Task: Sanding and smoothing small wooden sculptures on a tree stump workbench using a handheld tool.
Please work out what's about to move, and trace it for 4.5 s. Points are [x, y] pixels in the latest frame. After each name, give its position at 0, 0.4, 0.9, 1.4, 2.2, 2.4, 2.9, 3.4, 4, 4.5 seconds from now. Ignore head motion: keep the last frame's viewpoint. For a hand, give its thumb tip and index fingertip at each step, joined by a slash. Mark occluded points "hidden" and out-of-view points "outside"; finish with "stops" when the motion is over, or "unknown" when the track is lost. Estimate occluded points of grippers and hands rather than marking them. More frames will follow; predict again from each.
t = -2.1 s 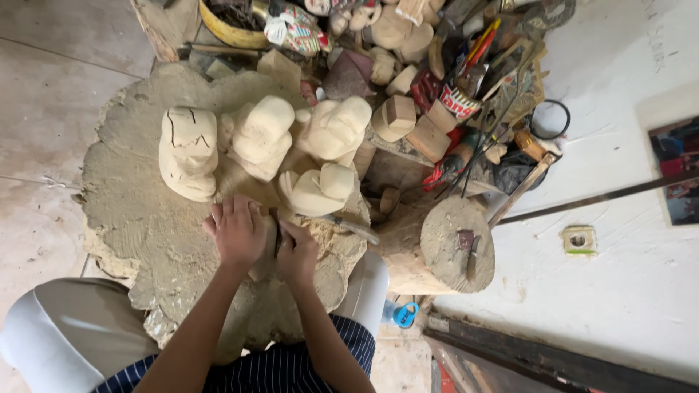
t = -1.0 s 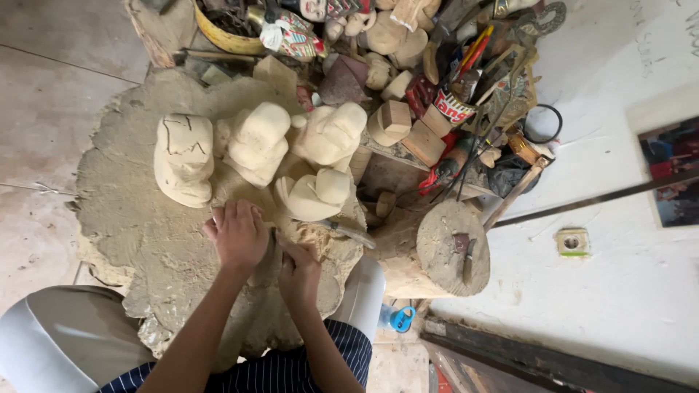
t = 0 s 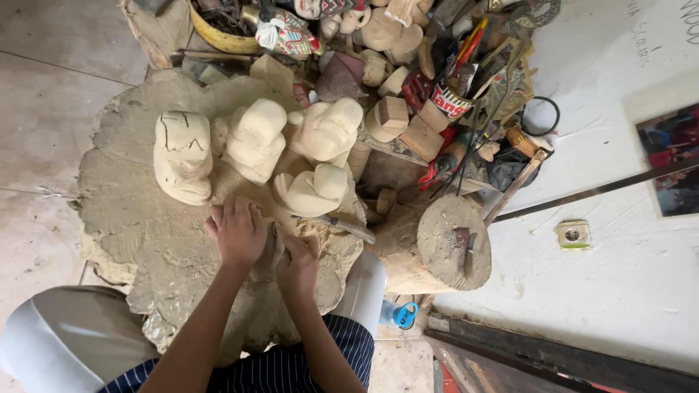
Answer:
small pale wooden carving: [263, 249] [260, 249] [256, 252] [255, 260] [273, 251] [271, 253] [267, 251] [263, 234] [253, 231] [259, 231]
folded sandpaper, maroon with blue backing: [277, 242] [283, 250] [275, 262] [273, 268] [270, 283] [270, 287] [272, 286] [296, 236] [260, 211] [270, 214]
left hand: [254, 210]/[251, 214] [249, 214]/[254, 216] [262, 223]/[255, 218] [252, 219]/[257, 212] [265, 235]/[268, 225] [252, 232]/[261, 237] [238, 228]/[248, 237] [258, 218]/[251, 221] [267, 246]/[233, 192] [274, 262]/[248, 204]
right hand: [294, 246]/[281, 229] [288, 244]/[287, 235] [278, 260]/[275, 247] [276, 267]/[274, 253] [277, 264]/[286, 242] [263, 276]/[282, 244] [265, 276]/[275, 247] [296, 248]/[299, 231] [264, 226]/[254, 216] [272, 223]/[267, 218]

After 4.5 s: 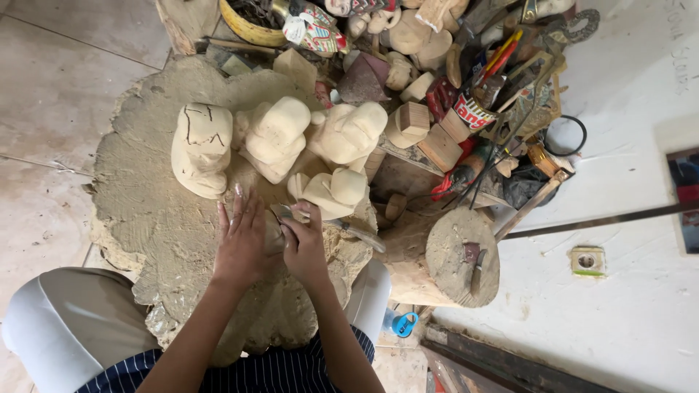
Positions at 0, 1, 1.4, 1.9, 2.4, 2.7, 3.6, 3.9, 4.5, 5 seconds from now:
small pale wooden carving: [270, 230] [269, 234] [270, 232] [270, 232] [271, 234] [270, 233] [272, 239] [282, 246] [266, 253] [284, 261]
folded sandpaper, maroon with blue backing: [283, 215] [286, 225] [286, 226] [287, 225] [288, 230] [287, 234] [313, 258] [299, 289] stops
left hand: [282, 263]/[261, 203] [284, 254]/[263, 202] [283, 256]/[264, 201] [284, 259]/[265, 201] [285, 259]/[263, 203] [285, 257]/[264, 203] [281, 235]/[266, 212] [270, 221]/[288, 221] [263, 214]/[279, 203] [278, 244]/[297, 233]
right hand: [285, 225]/[280, 220] [284, 232]/[283, 222] [284, 231]/[283, 221] [288, 239]/[287, 232] [289, 239]/[286, 236] [290, 236]/[287, 233] [291, 264]/[292, 230] [274, 272]/[290, 236] [259, 281]/[284, 236] [292, 284]/[300, 247]

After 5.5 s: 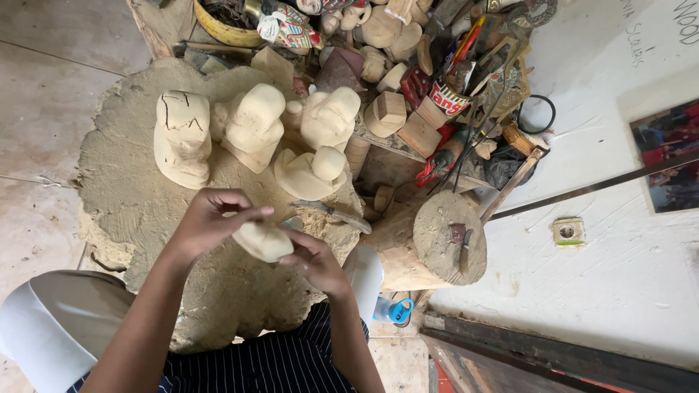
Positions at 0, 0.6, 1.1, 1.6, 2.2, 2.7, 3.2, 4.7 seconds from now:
small pale wooden carving: [263, 240] [289, 221] [292, 207] [270, 213] [262, 207] [271, 209] [276, 209] [264, 204]
left hand: [262, 214]/[263, 219] [263, 225]/[267, 209] [260, 227]/[259, 217] [278, 241]/[274, 201] [272, 229]/[248, 190] [264, 220]/[248, 187] [261, 219]/[214, 178] [279, 225]/[220, 172]
right hand: [280, 262]/[276, 230] [321, 216]/[319, 220] [308, 206]/[307, 194] [295, 206]/[282, 193] [268, 250]/[261, 221] [310, 226]/[326, 182] [338, 203]/[338, 169] [321, 200]/[322, 166]

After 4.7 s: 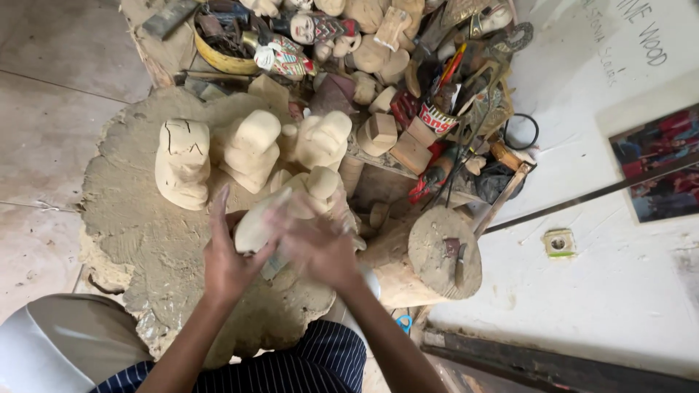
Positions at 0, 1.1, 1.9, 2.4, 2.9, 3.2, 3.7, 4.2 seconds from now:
small pale wooden carving: [261, 222] [268, 246] [252, 247] [252, 240] [244, 239] [245, 243] [243, 245] [249, 244]
folded sandpaper, maroon with blue backing: [273, 264] [273, 264] [273, 264] [276, 262] [283, 252] [296, 245] [264, 239] [261, 231]
left hand: [276, 241]/[220, 192] [254, 208]/[275, 205] [233, 199]/[249, 211] [224, 202]/[239, 212] [205, 221]/[220, 218] [221, 234]/[229, 220] [242, 271]/[227, 223] [254, 274]/[230, 228]
right hand: [316, 216]/[316, 184] [297, 221]/[281, 247] [285, 246]/[265, 273] [260, 282]/[278, 245] [288, 257]/[292, 256] [296, 243]/[306, 250] [250, 241]/[271, 231] [264, 238]/[268, 228]

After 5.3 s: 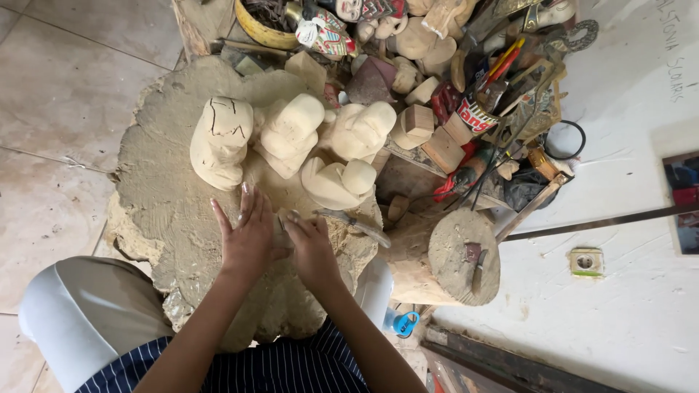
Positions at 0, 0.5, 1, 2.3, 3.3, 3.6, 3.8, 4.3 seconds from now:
right hand: [297, 237]/[283, 219] [299, 233]/[283, 218] [294, 215]/[280, 203] [303, 229]/[285, 221] [299, 231]/[284, 219] [305, 236]/[295, 222] [297, 219]/[286, 207] [294, 217]/[285, 207]

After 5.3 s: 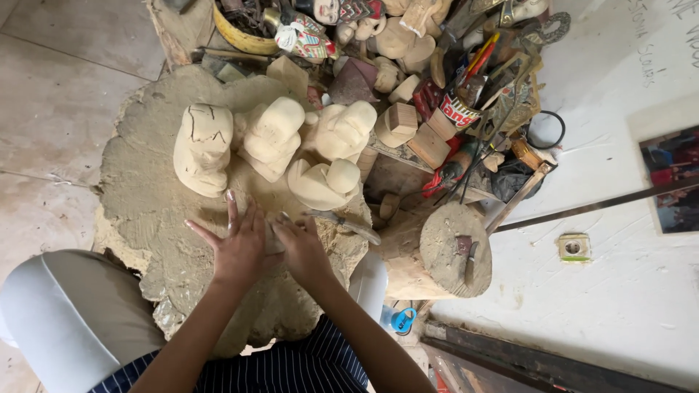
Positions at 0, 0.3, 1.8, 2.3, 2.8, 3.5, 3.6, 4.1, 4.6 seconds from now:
small pale wooden carving: [271, 236] [271, 235] [270, 246] [273, 243] [274, 239] [282, 229] [283, 224] [292, 223] [291, 230]
folded sandpaper, maroon with blue backing: [276, 221] [272, 215] [283, 235] [289, 243] [320, 237] [319, 246] [323, 246] [322, 243] hidden
left hand: [276, 260]/[258, 207] [275, 257]/[258, 208] [266, 244]/[257, 207] [281, 261]/[259, 206] [293, 266]/[266, 216] [282, 244]/[267, 204] [291, 239]/[265, 201] [283, 222]/[269, 185] [296, 244]/[264, 182]
right hand: [287, 239]/[272, 222] [283, 223]/[266, 215] [287, 252]/[272, 238] [303, 254]/[294, 243] [302, 245]/[306, 224] [291, 270]/[284, 246] [307, 272]/[293, 251] [290, 257]/[287, 232] [297, 251]/[299, 221]

